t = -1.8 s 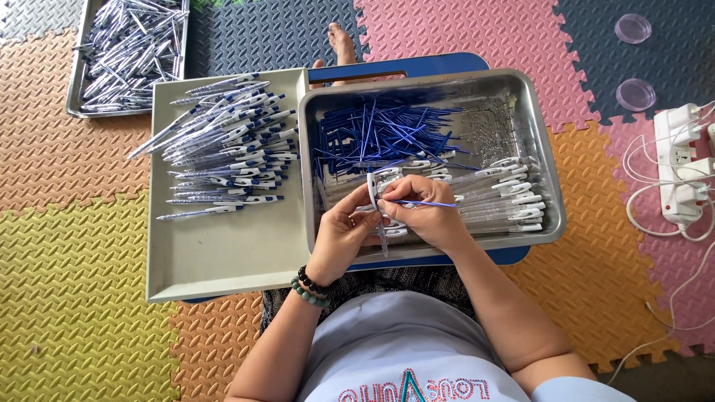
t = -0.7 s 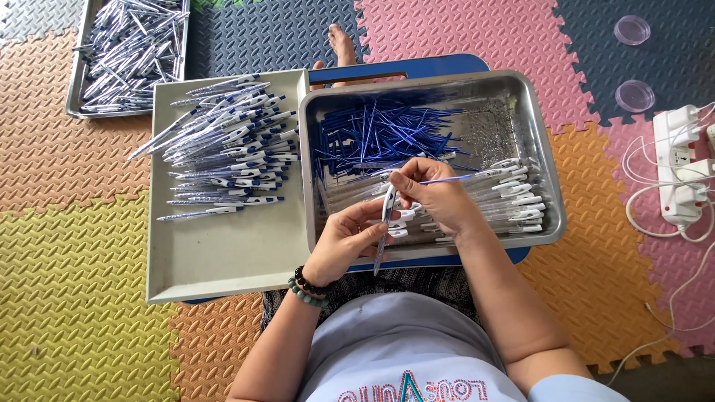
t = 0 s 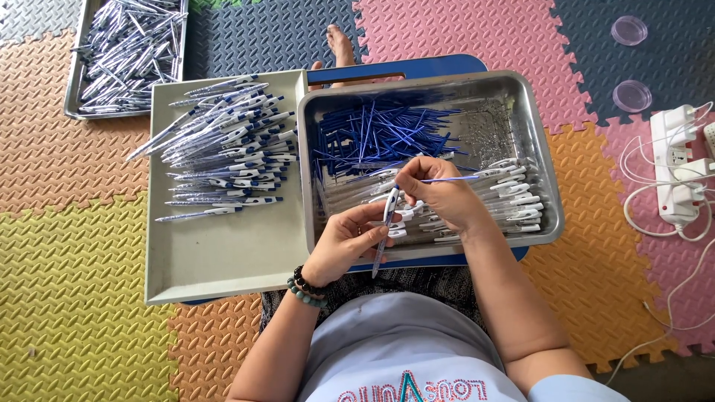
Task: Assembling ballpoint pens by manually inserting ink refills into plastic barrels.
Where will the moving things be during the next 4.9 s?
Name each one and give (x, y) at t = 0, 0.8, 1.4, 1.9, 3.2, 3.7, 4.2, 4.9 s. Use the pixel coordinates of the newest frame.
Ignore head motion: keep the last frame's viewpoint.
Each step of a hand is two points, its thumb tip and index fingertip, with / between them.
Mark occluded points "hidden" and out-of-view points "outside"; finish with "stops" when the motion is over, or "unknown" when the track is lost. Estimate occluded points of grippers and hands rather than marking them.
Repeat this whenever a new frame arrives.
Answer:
clear pen barrel with white clip: (384, 228) (381, 235) (374, 231) (366, 212) (354, 216) (359, 225) (349, 220) (336, 214)
thin blue ink refill: (448, 180) (468, 155) (424, 155) (400, 163) (445, 161) (417, 183) (490, 134) (499, 129)
blue ink refill with push button: (397, 188) (410, 167) hidden hidden hidden hidden hidden hidden
left hand: (388, 230)/(391, 204) (387, 232)/(390, 205) (377, 220)/(385, 203) (368, 198)/(388, 196) (367, 203)/(370, 206) (372, 203)/(378, 212) (385, 223)/(391, 210) (262, 204)/(261, 197)
right hand: (396, 175)/(398, 180) (420, 145)/(413, 145) (407, 154)/(395, 160) (393, 173)/(383, 182) (415, 170)/(419, 173) (386, 196)/(386, 187) (465, 143)/(469, 142) (494, 128)/(467, 149)

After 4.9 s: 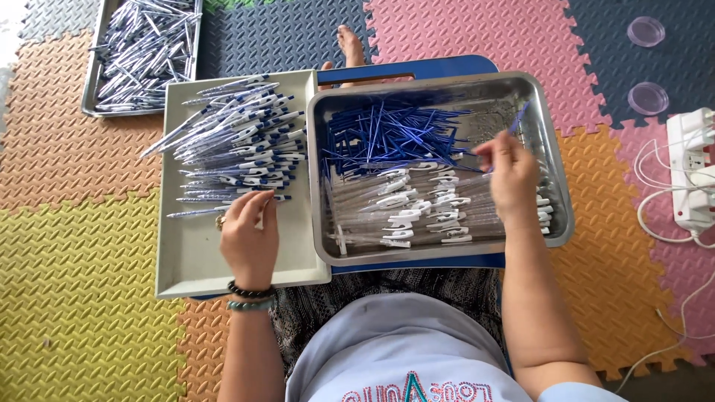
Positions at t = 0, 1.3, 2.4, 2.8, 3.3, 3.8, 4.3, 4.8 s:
thin blue ink refill: (509, 131) (392, 182) (405, 211) (344, 217) (375, 207) (372, 221) (430, 199) (470, 226)
bunch of clear pen barrels: (411, 208) (416, 204) (428, 205) (412, 203) (414, 207) (413, 207) (448, 198) (463, 206)
left hand: (271, 203)/(270, 196) (240, 218)/(239, 196) (240, 218)/(238, 203) (240, 221)/(239, 207) (241, 221)/(239, 208) (239, 222)/(237, 209) (238, 221)/(232, 204) (238, 220)/(232, 204)
right hand: (505, 130)/(476, 150) (418, 217)/(411, 187) (401, 216)/(393, 200) (358, 193)/(355, 204) (393, 234)/(384, 194) (384, 218)/(386, 205) (429, 190)/(441, 175) (467, 232)/(463, 204)

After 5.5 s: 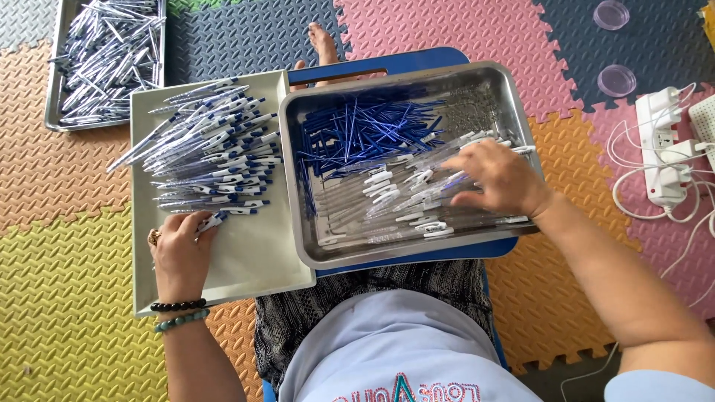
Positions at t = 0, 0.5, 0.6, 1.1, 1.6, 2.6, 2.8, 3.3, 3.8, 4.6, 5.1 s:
thin blue ink refill: (456, 182) (496, 185) (493, 180) (425, 184) (391, 199) (376, 203) (389, 176) (373, 175) (380, 178) (391, 191) (391, 193)
clear pen barrel with white clip: (198, 231) (197, 230) (200, 226) (310, 194) (351, 201) (336, 195) (340, 201) (347, 204) (349, 205) stops
clear pen barrel with white clip: hidden hidden (206, 240) (192, 246) stops
left hand: (214, 229)/(206, 215) (215, 229)/(216, 214) (212, 227)/(215, 212) (307, 182)/(315, 168) (351, 194)/(347, 168) (332, 191)/(320, 167) (335, 196)/(325, 172) (344, 199)/(335, 173) (347, 201)/(340, 175) (353, 204)/(344, 178) (354, 205)/(343, 179)
right hand: (447, 207)/(443, 166) (504, 200)/(503, 183) (498, 196)/(499, 178) (424, 157)/(401, 191) (359, 182)/(362, 174) (375, 201)/(379, 212) (376, 183)/(377, 176) (363, 177)/(366, 175) (360, 188)/(365, 183) (353, 193)/(363, 192) (353, 193)/(363, 192)

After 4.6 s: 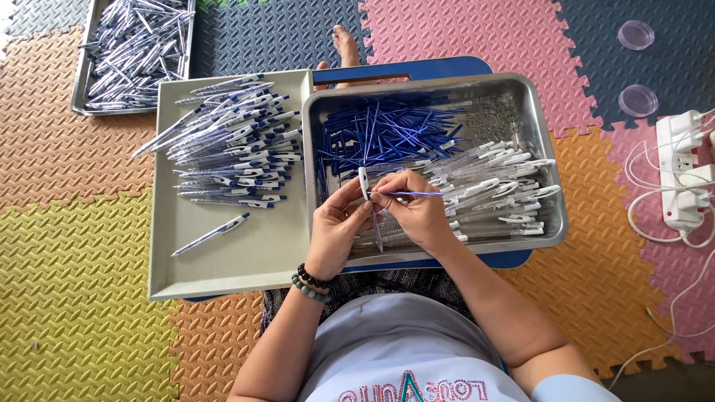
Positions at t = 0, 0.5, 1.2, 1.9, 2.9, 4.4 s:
thin blue ink refill: (410, 193) (409, 196) (414, 208) (417, 147) (418, 142) (463, 115)
clear pen barrel with white clip: (371, 208) (371, 207) (369, 208) (382, 226) (381, 229) (373, 220)
left hand: (370, 204)/(362, 178) (371, 205)/(361, 178) (370, 204)/(362, 178) (385, 221)/(386, 192) (381, 220)/(381, 182) (372, 224)/(383, 202)
right hand: (372, 193)/(382, 193) (372, 193)/(382, 193) (372, 197)/(381, 198) (386, 174)/(390, 178) (395, 168)/(394, 157) (427, 131)/(428, 124)

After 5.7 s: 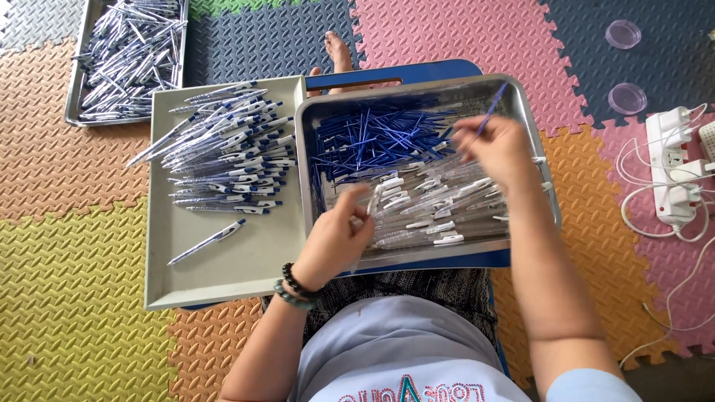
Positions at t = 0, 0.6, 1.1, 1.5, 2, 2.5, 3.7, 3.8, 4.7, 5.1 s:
thin blue ink refill: (489, 112) (509, 102) (467, 141) (457, 156) (442, 169) (407, 202) (401, 216) (405, 212) (426, 179) (426, 179)
clear pen barrel with white clip: (207, 242) (207, 242) (204, 243) (209, 241) (354, 218) (370, 222) (370, 223) (370, 224) (382, 244) (380, 244)
left hand: (371, 222)/(370, 189) (366, 226)/(375, 215) (241, 224)/(235, 211) (235, 229)/(230, 220) (348, 196)/(344, 166) (369, 214)/(359, 180) (369, 214)/(358, 181) (367, 214)/(358, 184) (386, 236)/(387, 204) (384, 235)/(385, 204)
right hand: (458, 133)/(458, 127) (503, 101)/(473, 128) (447, 153)/(435, 170) (428, 165)/(427, 162) (403, 181)/(408, 178) (373, 206)/(382, 201) (369, 213)/(374, 212) (369, 212)/(376, 209) (390, 192)/(391, 196) (394, 184)/(382, 189)

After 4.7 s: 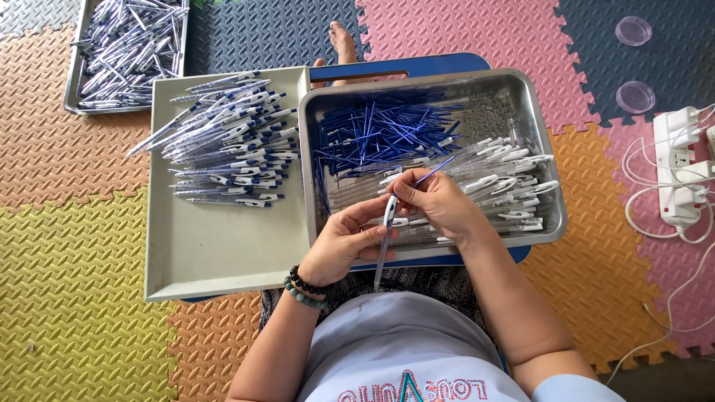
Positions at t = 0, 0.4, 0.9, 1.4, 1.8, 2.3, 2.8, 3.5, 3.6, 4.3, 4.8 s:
thin blue ink refill: (430, 173) (430, 173) (434, 170) (435, 172) (450, 161) (422, 166) (443, 164) (458, 163) (458, 162) (431, 170) (437, 170)
clear pen barrel with white clip: (384, 239) (383, 239) (382, 241) (382, 241) (381, 242) (373, 230) (363, 247) (356, 246) (355, 246) (357, 244) (361, 242)
blue ink refill with push button: hidden (393, 190) (395, 190) (396, 189) (400, 184) (399, 187) (398, 190) (406, 187) (408, 186) (414, 235) (420, 232)
left hand: (388, 230)/(390, 198) (386, 230)/(388, 198) (386, 229)/(389, 199) (386, 230)/(389, 200) (386, 231)/(390, 201) (369, 213)/(372, 187) (367, 224)/(378, 218) (369, 225)/(382, 221) (367, 227)/(380, 225) (366, 223)/(379, 219) (370, 224)/(382, 218)
right hand: (393, 186)/(394, 190) (397, 177)/(386, 182) (399, 179)/(391, 179) (395, 178)/(394, 178) (408, 164)/(403, 162) (388, 169)/(380, 168) (410, 166)/(408, 171) (428, 158)/(423, 165) (431, 156)/(425, 163) (389, 192)/(386, 193) (399, 193)/(397, 193)

